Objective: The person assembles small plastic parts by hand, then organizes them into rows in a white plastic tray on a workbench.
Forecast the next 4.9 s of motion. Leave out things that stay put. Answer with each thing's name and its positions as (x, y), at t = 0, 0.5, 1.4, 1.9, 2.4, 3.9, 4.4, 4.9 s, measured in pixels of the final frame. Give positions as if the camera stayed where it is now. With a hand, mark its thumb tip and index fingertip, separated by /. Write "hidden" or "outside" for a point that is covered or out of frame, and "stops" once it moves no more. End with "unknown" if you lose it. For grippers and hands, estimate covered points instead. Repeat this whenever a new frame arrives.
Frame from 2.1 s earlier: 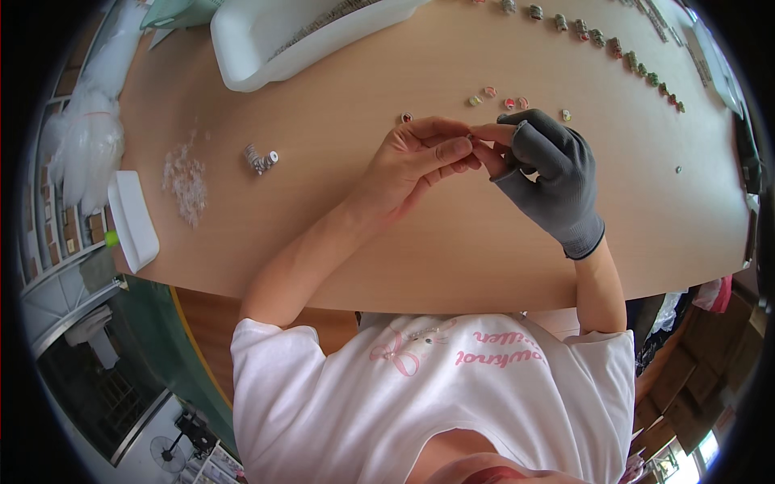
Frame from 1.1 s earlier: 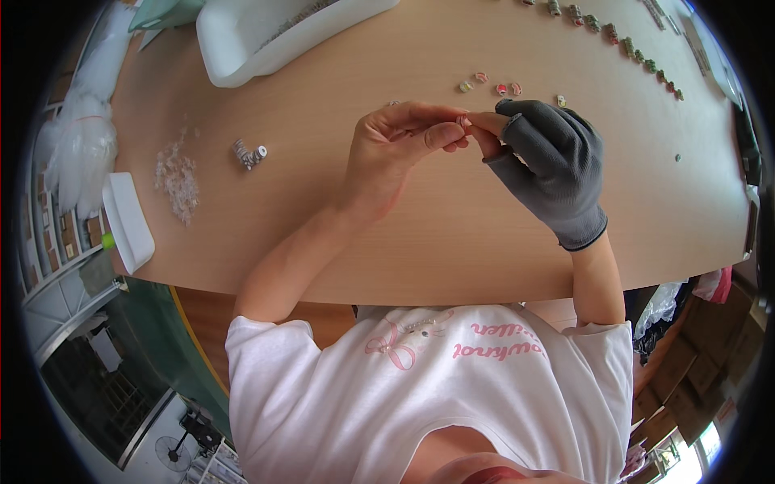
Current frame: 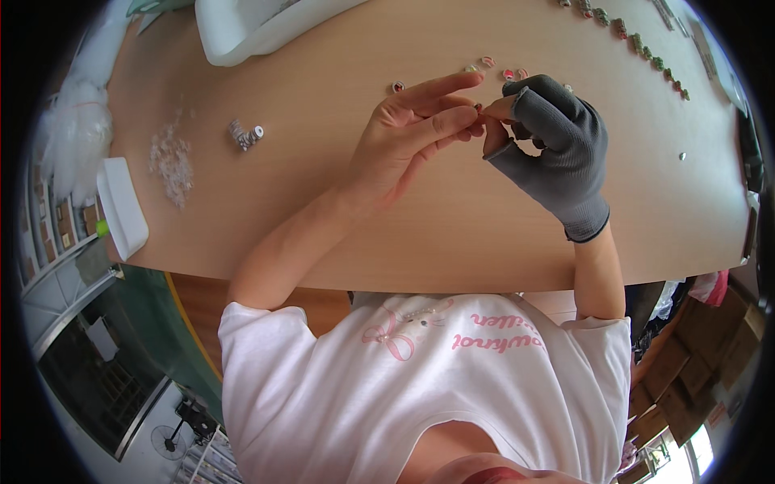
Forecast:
left hand: (459, 108)/(478, 93) (452, 107)/(469, 94) (416, 139)/(430, 129) (466, 137)/(491, 120) (475, 116)/(494, 94) (515, 115)/(528, 80) (507, 102)/(521, 77) (511, 113)/(525, 92)
right hand: (487, 129)/(502, 122) (484, 118)/(494, 108) (525, 123)/(526, 111) (521, 126)/(529, 121) (523, 122)/(532, 119) (512, 104)/(513, 98) (520, 89)/(522, 87) (513, 101)/(525, 104)

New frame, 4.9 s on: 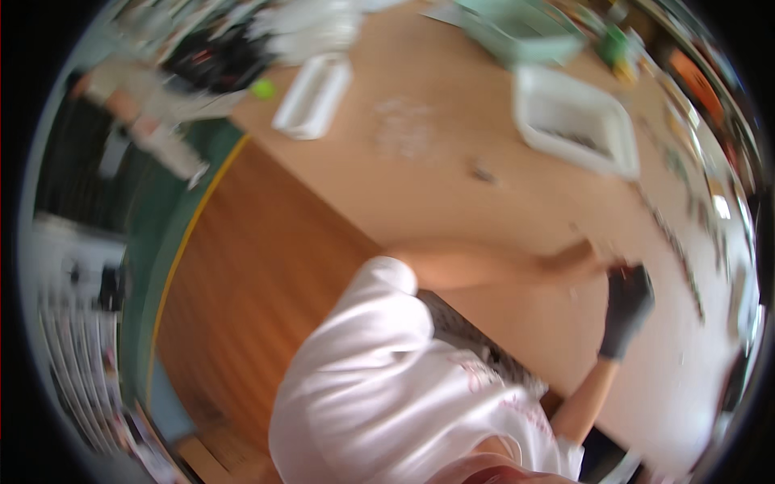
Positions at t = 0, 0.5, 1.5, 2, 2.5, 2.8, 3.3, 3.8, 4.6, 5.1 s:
silver charm: hidden (615, 251) (608, 216) (552, 221) stops
left hand: (610, 274)/(622, 266) (604, 251)/(621, 242) (604, 225)/(609, 223) (542, 223)/(557, 215) (574, 235)/(599, 218) (588, 243)/(611, 226) (593, 245)/(615, 236) (592, 239)/(610, 228) (604, 240)/(607, 236) (604, 238)/(608, 234)
right hand: (616, 266)/(620, 271) (611, 263)/(615, 262) (618, 294)/(621, 295) (611, 315)/(613, 312) (599, 241)/(606, 241) (601, 242)/(608, 241) (599, 249)/(605, 246) (608, 266)/(609, 264) (609, 243)/(612, 247) (611, 273)/(608, 272)

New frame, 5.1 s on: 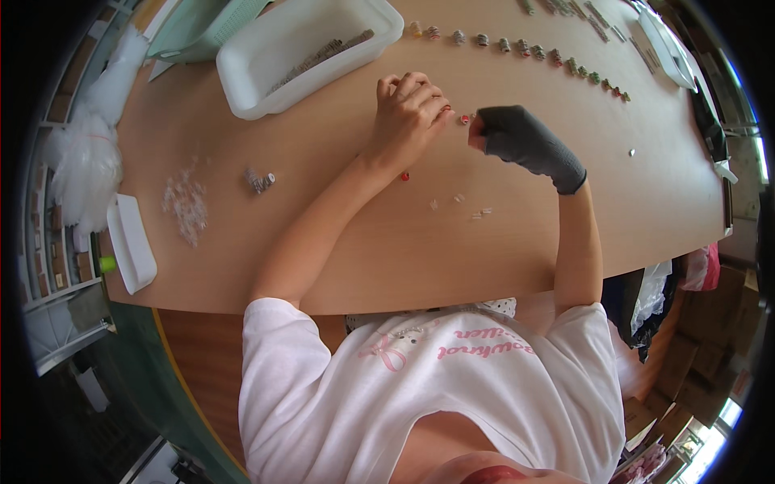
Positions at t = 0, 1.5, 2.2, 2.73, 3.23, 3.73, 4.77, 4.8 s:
left hand: (445, 113)/(444, 106) (457, 124)/(459, 107) (470, 122)/(477, 107) (473, 119)/(481, 106) (476, 112)/(475, 100) (472, 131)/(483, 108) (468, 159)/(477, 152) (466, 158)/(476, 150)
right hand: (476, 145)/(474, 145) (515, 112)/(512, 102) (486, 123)/(485, 121) (482, 128)/(482, 117) (512, 107)/(515, 102) (496, 139)/(490, 130) (519, 185)/(524, 174) (521, 182)/(526, 172)

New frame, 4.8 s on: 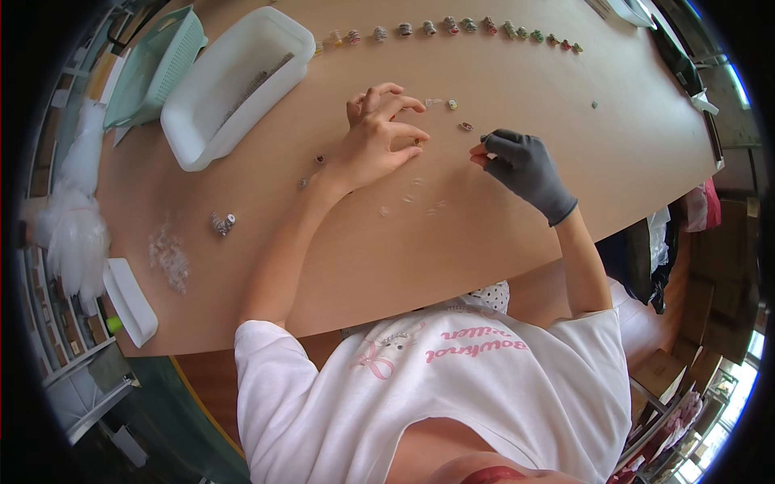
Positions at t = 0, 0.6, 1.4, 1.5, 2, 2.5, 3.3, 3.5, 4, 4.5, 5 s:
dark red oblong charm: (465, 126) (472, 121) (454, 97) (454, 93) (440, 98) (424, 105) (425, 113) (427, 102) (428, 131) hidden hidden
left hand: (416, 154)/(423, 143) (430, 147)/(438, 129) (447, 94)/(453, 84) (448, 95)/(453, 84) (422, 104)/(431, 93) (410, 107)/(418, 95) (414, 114)/(429, 105) (416, 104)/(429, 94) (427, 123)/(433, 118) (428, 136)/(436, 126) (431, 120)/(440, 101)
right hand: (478, 165)/(481, 153) (480, 137)/(479, 130) (461, 94)/(465, 87) (463, 92)/(468, 86) (453, 114)/(450, 106) (434, 119)/(439, 113) (425, 128)/(439, 120) (424, 114)/(440, 107) (491, 128)/(486, 114) (465, 111)/(457, 104) (454, 112)/(456, 105)

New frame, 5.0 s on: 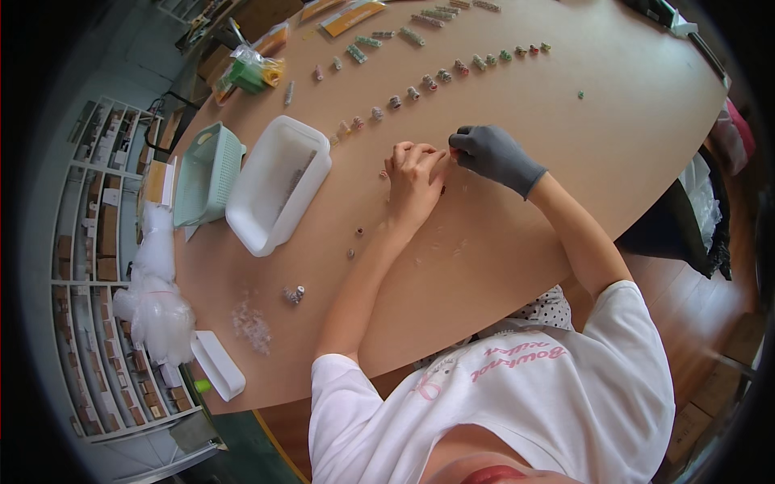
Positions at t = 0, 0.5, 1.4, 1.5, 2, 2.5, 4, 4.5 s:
green and gold charm: (451, 152) (449, 155) hidden hidden hidden hidden (460, 195) (462, 215)
left hand: (442, 172)/(443, 153) (452, 160)/(446, 131) (459, 158)/(448, 144) (460, 157)/(449, 143) (452, 160)/(449, 146) (455, 154)/(453, 144) (455, 204)/(456, 176) (450, 222)/(453, 200)
right hand: (458, 158)/(458, 152) (463, 143)/(458, 136) (464, 145)/(460, 142) (465, 148)/(461, 145) (458, 154)/(459, 149) (459, 145)/(459, 145) (466, 186)/(450, 195) (451, 232)/(451, 224)

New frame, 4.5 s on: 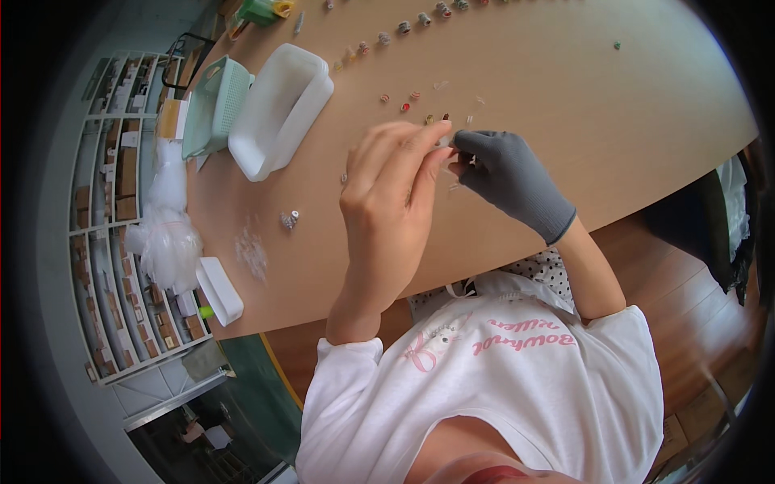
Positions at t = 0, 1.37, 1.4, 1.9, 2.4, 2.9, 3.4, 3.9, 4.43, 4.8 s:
green and gold charm: (443, 142) (449, 180) (448, 181) (431, 160) (467, 173) (583, 29) (590, 25) outside hidden hidden
left hand: (438, 151)/(440, 125) (444, 185)/(436, 177) (443, 184)/(436, 176) (433, 169)/(433, 161) (452, 187)/(456, 176) (440, 186)/(442, 181) (314, 166)/(296, 143) (251, 167)/(240, 163) (371, 126)/(372, 99) (392, 125)/(392, 100)
right hand: (450, 165)/(452, 156) (464, 177)/(456, 183) (465, 178)/(458, 183) (454, 181)/(444, 154) (488, 183)/(475, 161) (590, 34)/(589, 29) (597, 29)/(596, 23) (604, 2)/outside (579, 13)/(569, 5) (446, 110)/(434, 94)

